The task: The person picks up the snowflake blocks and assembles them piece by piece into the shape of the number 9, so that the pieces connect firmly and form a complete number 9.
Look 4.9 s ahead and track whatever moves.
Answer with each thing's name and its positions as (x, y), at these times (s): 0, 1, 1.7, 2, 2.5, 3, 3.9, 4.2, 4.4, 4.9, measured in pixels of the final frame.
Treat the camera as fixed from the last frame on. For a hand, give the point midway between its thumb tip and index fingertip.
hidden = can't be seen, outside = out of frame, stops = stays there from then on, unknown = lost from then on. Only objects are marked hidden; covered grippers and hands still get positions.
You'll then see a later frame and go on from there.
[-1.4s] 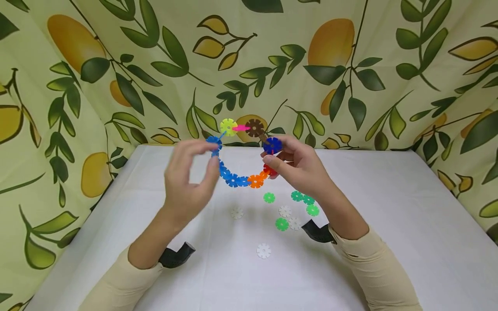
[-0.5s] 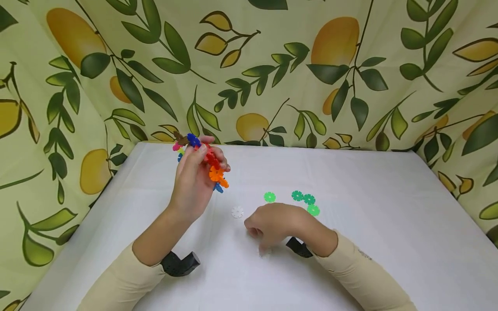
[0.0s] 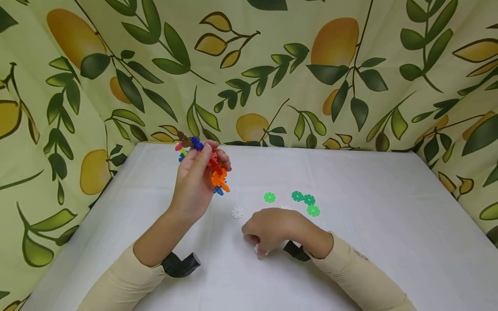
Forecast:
multicolored snowflake block assembly: (203, 162) (204, 165) (209, 166) (203, 166) (200, 173) (204, 178) (208, 182) (211, 184) (214, 186) (207, 187)
white snowflake block: (259, 250) (239, 186) (245, 177) (239, 163) (236, 166) (236, 165) (241, 169) (245, 171) (247, 173) (240, 174)
pale gray snowflake block: (237, 212) (237, 212) (237, 212) (237, 212) (244, 218) (249, 223) (257, 171) (256, 172) (258, 172) (254, 175)
left hand: (214, 145) (226, 160) (240, 161) (239, 156) (238, 158) (242, 166) (247, 166) stops
right hand: (262, 251) (242, 188) (245, 179) (249, 176) (242, 220) (250, 221) (264, 173) (263, 174) (263, 175) (258, 173)

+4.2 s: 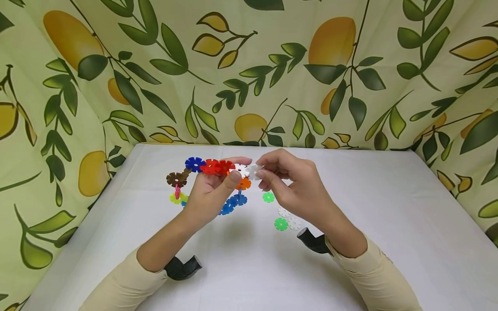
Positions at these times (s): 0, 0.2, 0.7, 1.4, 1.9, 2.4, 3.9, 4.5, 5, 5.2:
white snowflake block: (241, 171) (244, 172) (237, 174) (240, 176) (241, 178) (247, 184) (236, 174) stops
pale gray snowflake block: (254, 172) (256, 171) (252, 175) (255, 178) (256, 181) (261, 188) (248, 177) stops
white snowflake block: (294, 223) (294, 223) (294, 223) (289, 207) (286, 199) (274, 194) (259, 185) stops
pale gray snowflake block: (284, 212) (284, 212) (284, 212) (284, 212) (284, 212) hidden hidden (279, 194) (281, 187) (281, 188)
left hand: (247, 168) (249, 170) (247, 169) (250, 172) (252, 174) (257, 182) (244, 170) (244, 169) (245, 173) (246, 174)
right hand: (260, 174) (261, 175) (256, 173) (297, 228) (289, 201) (279, 195) (282, 212) (282, 197) stops

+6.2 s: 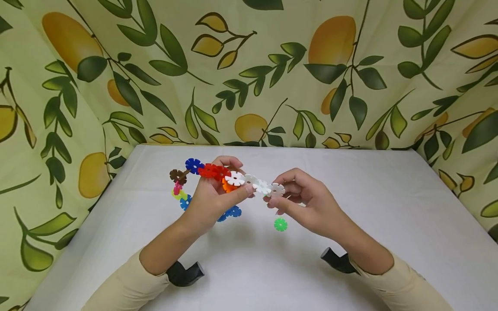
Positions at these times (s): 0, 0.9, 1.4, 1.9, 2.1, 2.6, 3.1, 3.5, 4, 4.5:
white snowflake block: (235, 179) (226, 170) (223, 169) (228, 174) (228, 176) (231, 180) (226, 168) (227, 167) (221, 163) (221, 163)
pale gray snowflake block: (250, 181) (240, 171) (237, 168) (242, 174) (242, 177) (245, 181) (240, 169) (240, 168) (234, 163) (234, 163)
white snowflake block: (262, 187) (253, 177) (251, 175) (255, 180) (256, 183) (259, 185) (252, 175) (253, 175) (247, 170) (248, 170)
pale gray snowflake block: (276, 190) (267, 182) (265, 177) (269, 183) (270, 185) (272, 186) (264, 178) (264, 178) (260, 171) (260, 172)
light green snowflake block: (280, 225) (283, 225) (283, 185) (281, 189) (282, 191) (284, 189) (275, 184) (275, 185) (271, 177) (272, 178)
light green snowflake block: (268, 198) (268, 198) (268, 198) (268, 198) (268, 198) (268, 198) (269, 198) (271, 209) (279, 202) (289, 185)
left hand: (248, 176) (238, 166) (234, 164) (240, 170) (240, 174) (243, 179) (235, 164) (234, 163) (229, 159) (230, 159)
right hand: (277, 198) (285, 230) (287, 186) (286, 188) (286, 190) (287, 189) (272, 195) (275, 213) (286, 206) (295, 187)

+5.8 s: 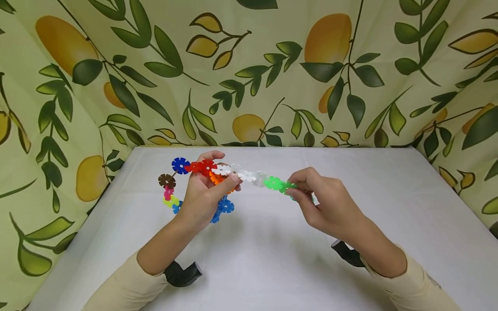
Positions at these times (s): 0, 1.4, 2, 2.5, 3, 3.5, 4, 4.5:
multicolored snowflake block assembly: (204, 183) (200, 182) (207, 184) (211, 196) stops
white snowflake block: (222, 169) (219, 170) (223, 174) (219, 181) (213, 183) stops
pale gray snowflake block: (235, 169) (233, 170) (237, 174) (232, 178) (227, 181) (226, 184) stops
white snowflake block: (248, 176) (246, 176) (250, 179) (246, 180) (241, 184) (240, 188) stops
pale gray snowflake block: (261, 178) (259, 180) (264, 180) (262, 180) (256, 184) (255, 187) stops
left hand: (231, 165) (230, 168) (235, 173) (245, 181) (249, 184) (251, 187) stops
right hand: (292, 190) (290, 190) (298, 188) (293, 183) (279, 191) (278, 192) (277, 194) (274, 194)

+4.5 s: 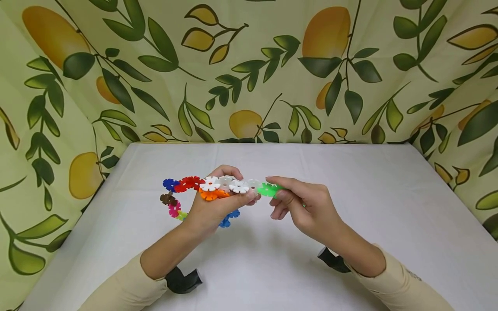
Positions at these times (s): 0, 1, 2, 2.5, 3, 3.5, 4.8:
multicolored snowflake block assembly: (209, 196) (218, 194) (217, 194) (220, 187) (229, 182) (239, 193) (233, 200)
white snowflake block: (210, 184) (227, 176) (224, 179) (228, 172) (232, 175) hidden hidden
pale gray snowflake block: (226, 182) (240, 176) (238, 178) (241, 170) (242, 173) hidden hidden
white snowflake block: (239, 187) (254, 179) (252, 182) (253, 173) (254, 174) (248, 185) hidden
pale gray snowflake block: (254, 187) (267, 182) (267, 185) (265, 174) (266, 173) (261, 182) hidden
light green snowflake block: (268, 189) (282, 185) (281, 189) (276, 177) (278, 172) (273, 180) hidden
light green snowflake block: (279, 189) (297, 188) (296, 192) (286, 179) (290, 170) (286, 177) (277, 190)
dark green snowflake block: hidden hidden hidden (294, 185) (302, 173) (301, 179) (296, 186)
left hand: (250, 187) (249, 181) (247, 180) (241, 167) (243, 183) (241, 205) (278, 194)
right hand: (272, 192) (287, 179) (297, 198) (289, 178) (292, 178) (287, 185) (302, 197)

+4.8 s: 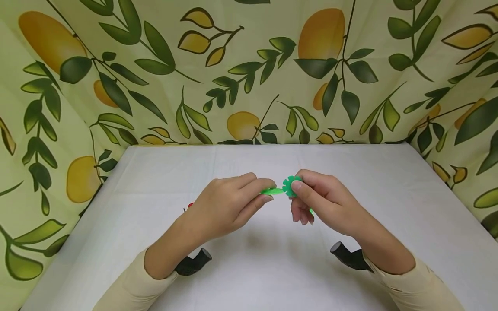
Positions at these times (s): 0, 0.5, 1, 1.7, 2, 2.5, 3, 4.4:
multicolored snowflake block assembly: (230, 201) (230, 205) (230, 207) (232, 204) (228, 207) (216, 213) (212, 219) (215, 213)
light green snowflake block: hidden hidden hidden (244, 189) (238, 193) (234, 196) (239, 204) (234, 198)
light green snowflake block: (273, 191) (276, 196) (276, 199) (254, 181) (250, 186) (247, 190) (252, 199) (247, 191)
dark green snowflake block: (293, 187) (293, 194) (286, 198) (266, 179) (263, 185) (261, 189) (267, 198) (261, 190)
light green snowflake block: (307, 208) (307, 208) (307, 208) (307, 208) (305, 206) (295, 198) (282, 199) (277, 190)
dark green snowflake block: (308, 200) (308, 200) (308, 200) (308, 200) (309, 199) (303, 204) (289, 207) (296, 191)
left hand: (274, 195) (278, 201) (278, 202) (264, 179) (268, 187) (265, 194) (268, 203) (264, 195)
right hand: (298, 198) (301, 206) (296, 208) (311, 200) (310, 209) (298, 200) (288, 199) (299, 185)

